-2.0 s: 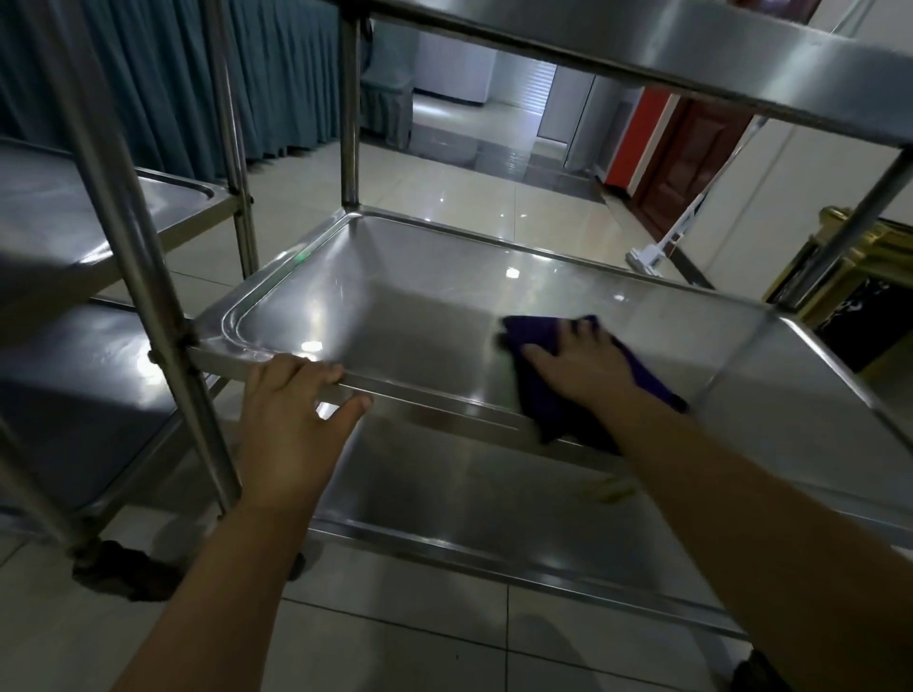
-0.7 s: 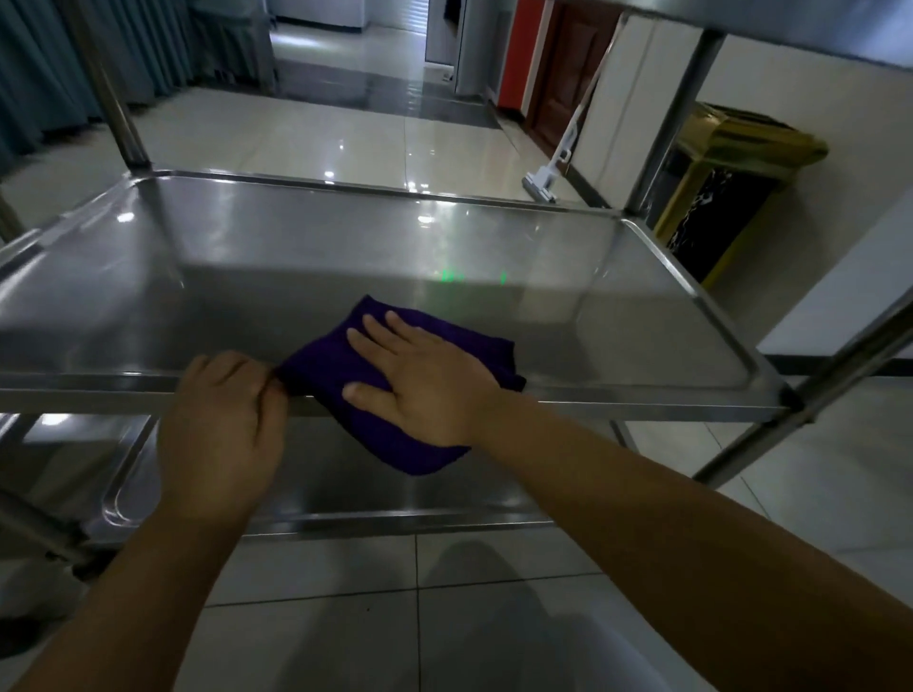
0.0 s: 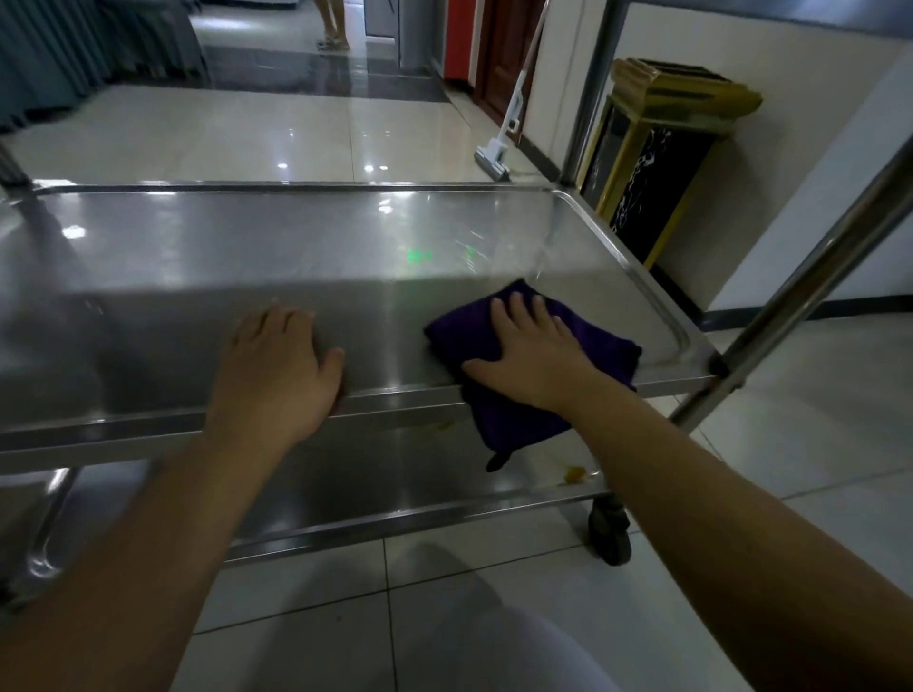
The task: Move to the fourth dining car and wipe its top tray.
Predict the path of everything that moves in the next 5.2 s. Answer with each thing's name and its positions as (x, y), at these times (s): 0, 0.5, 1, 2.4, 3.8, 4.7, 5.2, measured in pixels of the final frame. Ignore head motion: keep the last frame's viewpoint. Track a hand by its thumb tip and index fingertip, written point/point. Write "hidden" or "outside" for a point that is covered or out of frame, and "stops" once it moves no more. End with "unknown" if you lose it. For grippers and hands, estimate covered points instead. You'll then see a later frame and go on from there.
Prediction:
purple cleaning cloth: (528, 364) (627, 324) (381, 280) (609, 440) (456, 482) (487, 438) (405, 421)
left hand: (331, 346)/(299, 312) (338, 346)/(308, 309) (335, 343)/(305, 322) (381, 410)/(388, 393) (319, 543)/(316, 521) (312, 542)/(301, 541) (314, 541)/(302, 535)
right hand: (465, 358)/(494, 294) (575, 305)/(605, 269) (331, 278)/(341, 237) (588, 449)/(600, 426) (426, 470)/(446, 435) (452, 418)/(484, 395) (374, 427)/(379, 390)

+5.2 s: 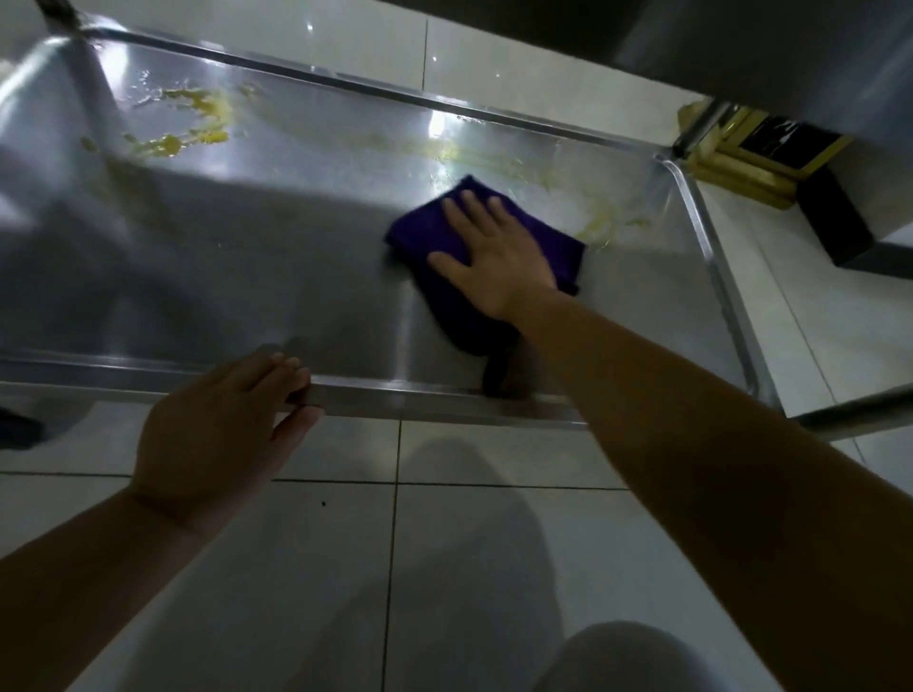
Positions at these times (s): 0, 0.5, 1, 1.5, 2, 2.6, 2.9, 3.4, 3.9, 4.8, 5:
purple cleaning cloth: (482, 261) (635, 293) (204, 249) (569, 309) (219, 332) (423, 383) (53, 342) (134, 355) (63, 321) (200, 265) outside
left hand: (314, 401)/(296, 386) (302, 405)/(294, 392) (45, 480)/(79, 386) (70, 501)/(111, 380) outside/(48, 363) outside outside outside outside outside outside
right hand: (434, 255)/(451, 202) (606, 258)/(661, 248) (122, 243)/(159, 179) (523, 280)/(560, 242) (131, 325)/(164, 251) (365, 421)/(364, 358) outside (48, 431)/(58, 322) outside (124, 221)/(180, 168) outside

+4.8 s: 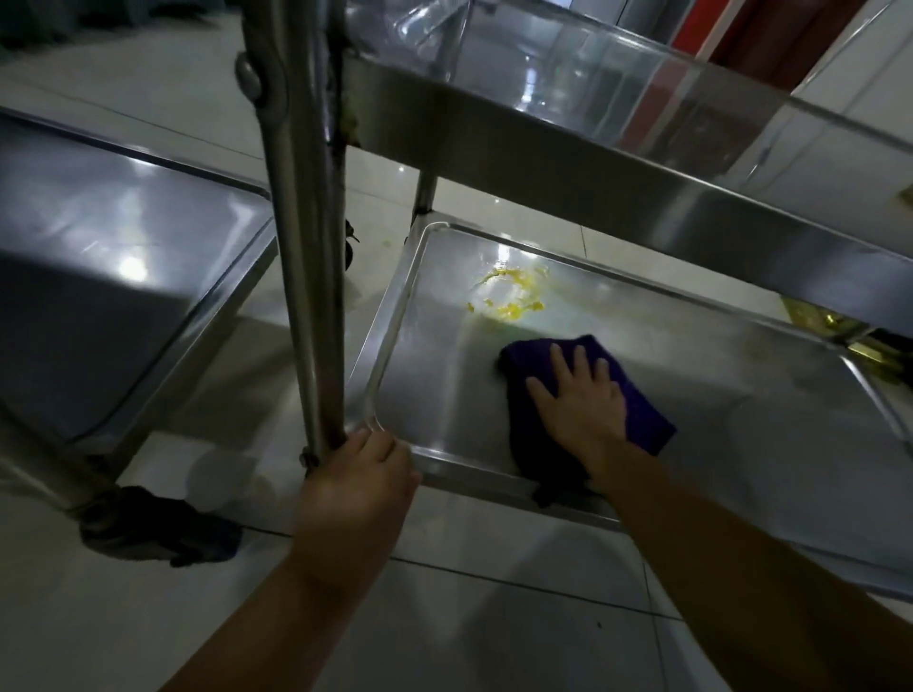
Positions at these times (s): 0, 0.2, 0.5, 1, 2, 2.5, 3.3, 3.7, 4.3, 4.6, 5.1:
purple cleaning cloth: (575, 411) (427, 364) (505, 350) (602, 376) (419, 309) (449, 448) (509, 458) (525, 340) (587, 398) (603, 372) (662, 446)
left hand: (400, 454)/(395, 472) (404, 453)/(397, 464) (406, 459)/(395, 457) (409, 463)/(400, 455) (345, 497)/(346, 469) (347, 493)/(358, 472) (389, 494)/(394, 452) (418, 487)/(410, 457) (458, 500)/(448, 471) (501, 519)/(509, 483) (549, 538)/(556, 520)
right hand: (534, 376)/(559, 341) (378, 342)/(395, 299) (470, 336)/(483, 299) (563, 344)/(596, 324) (370, 299)/(387, 259) (402, 484)/(378, 410) (479, 484)/(443, 433) (496, 339)/(484, 301) (562, 399)/(541, 350) (571, 371)/(564, 325) (638, 450)/(605, 403)

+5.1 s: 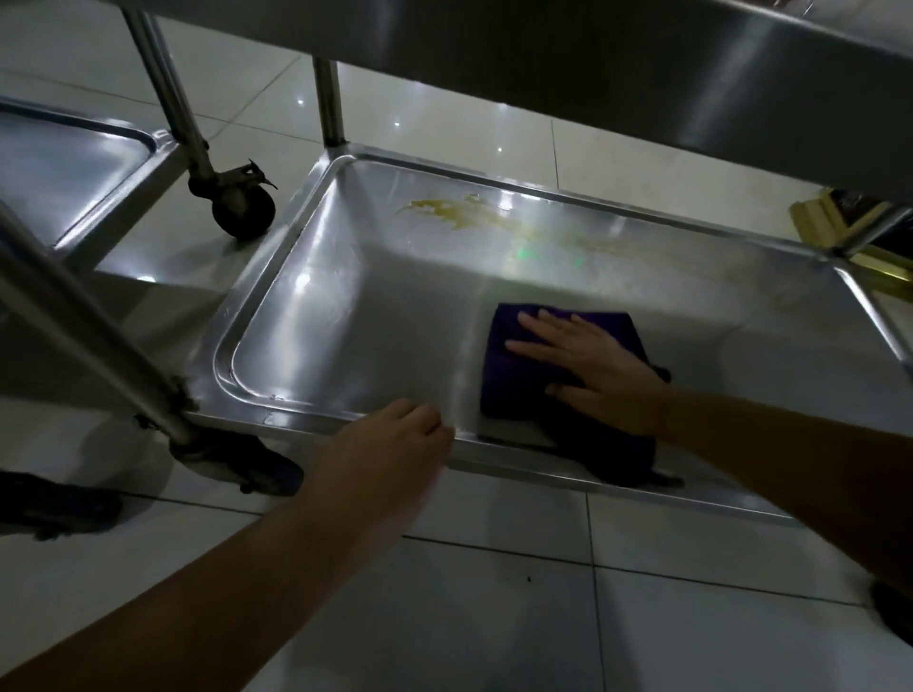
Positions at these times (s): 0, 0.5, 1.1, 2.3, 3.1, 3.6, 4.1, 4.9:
purple cleaning cloth: (573, 382) (608, 380) (673, 328) (768, 429) (813, 401) (850, 373) outside outside
left hand: (431, 492)/(437, 471) (425, 496)/(427, 476) (658, 468)/(625, 351) (636, 453)/(589, 369) (754, 447)/(706, 371) (739, 464)/(683, 392) (802, 457)/(754, 384) (832, 488)/(768, 408)
right hand: (544, 388)/(511, 337) (562, 386)/(548, 325) (638, 323)/(630, 279) (731, 432)/(712, 371) (769, 393)/(763, 343) (815, 361)/(804, 321) (880, 529)/(852, 476) (905, 445)/outside

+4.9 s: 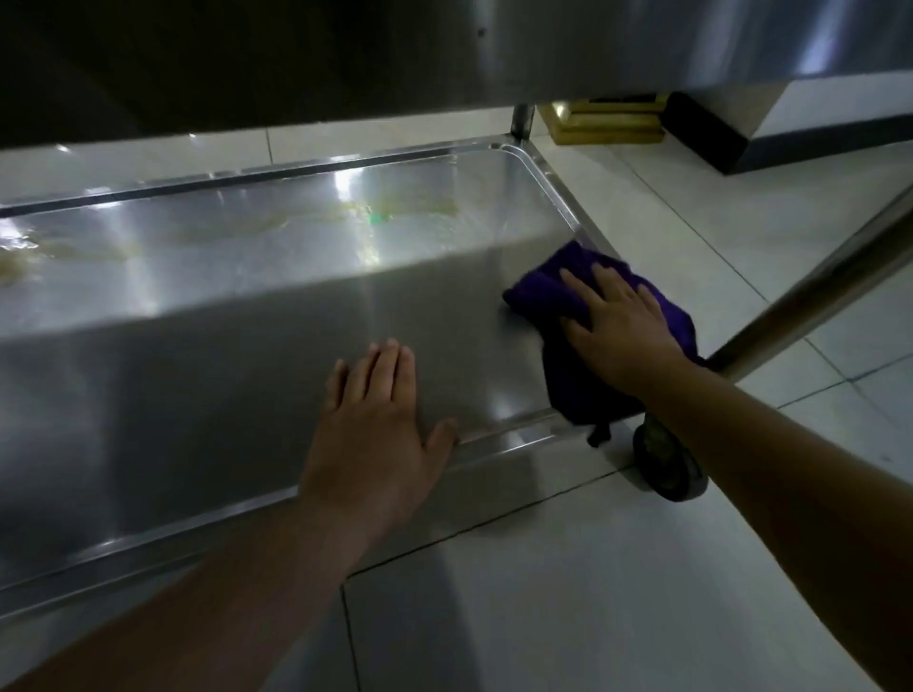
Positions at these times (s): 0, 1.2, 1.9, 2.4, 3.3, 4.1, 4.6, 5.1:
purple cleaning cloth: (602, 331) (628, 394) (586, 424) (267, 520) outside (541, 426) (496, 370) (258, 388)
left hand: (450, 415)/(403, 344) (436, 427)/(404, 378) (209, 541)/(241, 514) outside outside (114, 578)/(143, 533) (114, 532)/(133, 522) (90, 469)/(100, 439)
right hand: (562, 314)/(566, 265) (584, 390)/(589, 328) (550, 480)/(545, 394) (241, 611)/(217, 492) outside (557, 462)/(513, 399) (456, 368)/(449, 306) (196, 412)/(186, 345)

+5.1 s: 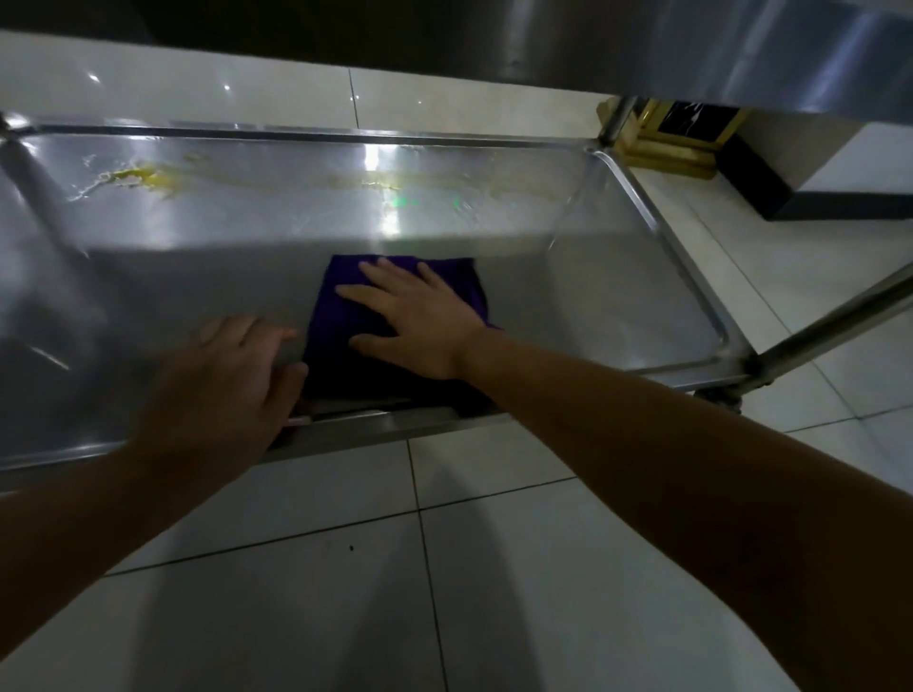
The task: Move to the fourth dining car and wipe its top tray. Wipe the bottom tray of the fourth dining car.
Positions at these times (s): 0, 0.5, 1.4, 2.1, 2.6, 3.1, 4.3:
purple cleaning cloth: (399, 328) (626, 279) (20, 274) (355, 269) (371, 335) outside outside
left hand: (302, 362)/(288, 343) (314, 362)/(303, 342) outside outside outside outside outside
right hand: (354, 338)/(344, 281) (591, 258)/(614, 227) outside (288, 265)/(323, 218) (281, 310)/(354, 260) outside outside

